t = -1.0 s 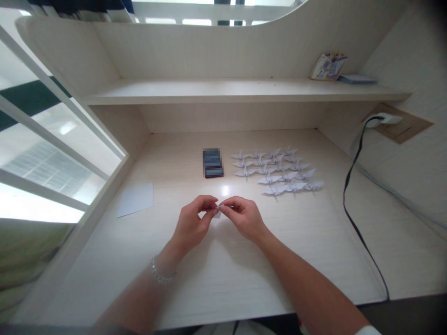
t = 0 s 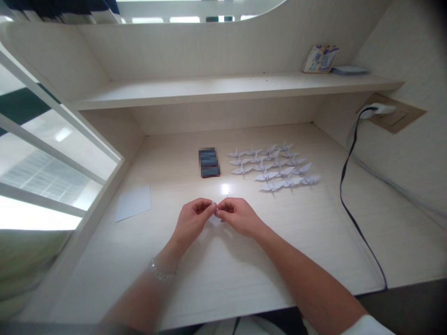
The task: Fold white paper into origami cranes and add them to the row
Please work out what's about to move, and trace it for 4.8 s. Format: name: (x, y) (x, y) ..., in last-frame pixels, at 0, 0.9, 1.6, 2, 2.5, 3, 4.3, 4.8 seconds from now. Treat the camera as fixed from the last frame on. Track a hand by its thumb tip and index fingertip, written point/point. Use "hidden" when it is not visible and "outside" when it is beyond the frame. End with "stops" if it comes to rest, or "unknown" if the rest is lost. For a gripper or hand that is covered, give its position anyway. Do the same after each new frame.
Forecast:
partly folded white origami paper: (215, 214) (214, 212) (213, 213) (213, 216) (213, 216) (214, 216) (216, 203) (213, 201)
right hand: (215, 213)/(217, 215) (211, 213)/(215, 219) (210, 214)/(216, 221) (211, 212)/(215, 219) (211, 213)/(214, 216) (211, 211)/(216, 213) (217, 201)/(217, 205) (215, 205)/(217, 208)

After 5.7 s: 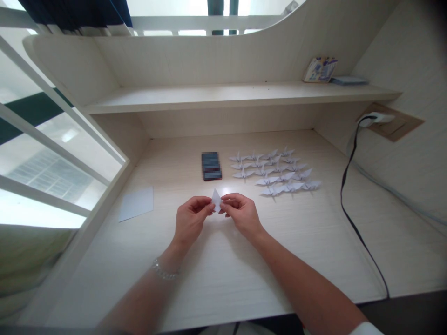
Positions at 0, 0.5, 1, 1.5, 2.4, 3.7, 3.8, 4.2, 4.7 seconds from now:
partly folded white origami paper: (217, 200) (216, 200) (216, 202) (217, 202) (216, 206) (216, 209) (217, 209) (215, 206) (210, 206)
right hand: (221, 206)/(221, 201) (221, 206)/(221, 200) (221, 206)/(221, 200) (222, 210)/(220, 206) (216, 208)/(221, 206) (219, 205)/(222, 211) (220, 204)/(221, 211) (217, 208)/(220, 211) (213, 217)/(215, 214)

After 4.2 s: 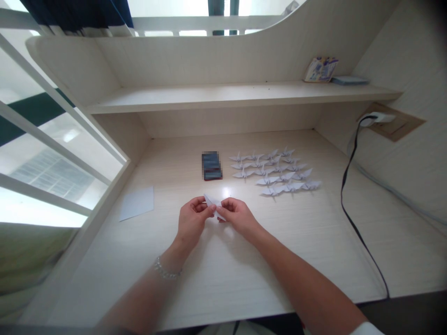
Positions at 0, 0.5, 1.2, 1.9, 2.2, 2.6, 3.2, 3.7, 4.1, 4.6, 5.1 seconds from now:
partly folded white origami paper: (214, 206) (209, 205) (211, 206) (199, 201) (206, 203) (213, 207) (215, 207) (215, 207) (219, 204) (220, 205) (219, 211)
left hand: (218, 208)/(214, 200) (209, 202)/(205, 197) (211, 203)/(206, 197) (201, 197)/(196, 193) (206, 199)/(201, 194) (213, 204)/(212, 201) (205, 200)/(206, 198) (214, 210)/(210, 202) (218, 210)/(213, 203) (216, 206)/(211, 201) (217, 208)/(216, 211)
right hand: (217, 208)/(220, 210) (213, 216)/(215, 213) (211, 215)/(215, 218) (216, 211)/(217, 213) (213, 213)/(216, 218) (216, 209)/(220, 211) (220, 209)/(222, 211) (220, 205)/(221, 203) (218, 205)/(216, 206) (220, 203)/(218, 204) (217, 210)/(219, 201)

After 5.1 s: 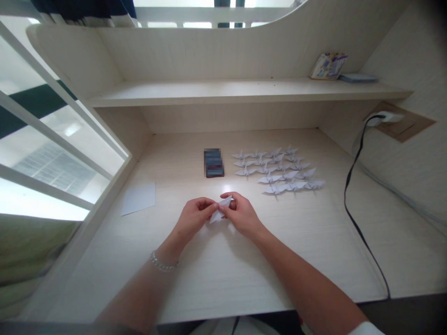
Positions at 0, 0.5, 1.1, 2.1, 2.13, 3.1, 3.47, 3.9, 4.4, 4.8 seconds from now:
left hand: (219, 205)/(219, 208) (218, 204)/(218, 206) (219, 203)/(219, 206) (223, 205)/(221, 211) (222, 205)/(221, 211) (215, 203)/(210, 201) (214, 203)/(212, 199) (218, 206)/(216, 200) stops
right hand: (219, 207)/(221, 198) (221, 206)/(224, 197) (222, 200)/(222, 206) (222, 201)/(224, 207) (222, 201)/(224, 207) (224, 203)/(225, 198) (224, 204)/(226, 199) (222, 205)/(222, 204) stops

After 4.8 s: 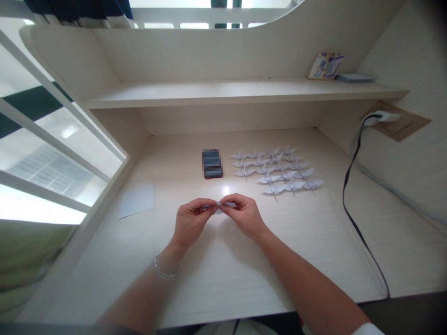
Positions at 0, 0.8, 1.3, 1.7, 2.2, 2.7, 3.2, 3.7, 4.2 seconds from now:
partly folded white origami paper: (219, 207) (218, 209) (220, 213) stops

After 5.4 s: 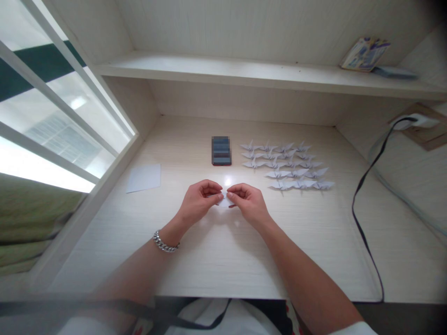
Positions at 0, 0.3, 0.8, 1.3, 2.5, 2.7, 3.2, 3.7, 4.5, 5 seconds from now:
partly folded white origami paper: (225, 199) (227, 198) (226, 199) (225, 201) (225, 204) (225, 203) (226, 206) (227, 205) (226, 202) (224, 189)
left hand: (225, 197)/(222, 191) (224, 195)/(220, 191) (224, 195)/(224, 190) (226, 198)/(225, 193) (219, 203)/(223, 196) (222, 201)/(224, 194) (227, 204)/(226, 200) (226, 203)/(222, 198) (224, 201)/(223, 195) (222, 193)/(221, 185)
right hand: (228, 194)/(228, 192) (232, 190)/(229, 189) (228, 196)/(229, 191) (228, 199)/(231, 193) (229, 201)/(231, 195) (231, 199)/(232, 194) (231, 205)/(229, 201) (236, 202)/(232, 194) (238, 199)/(232, 190) (230, 193)/(223, 188)

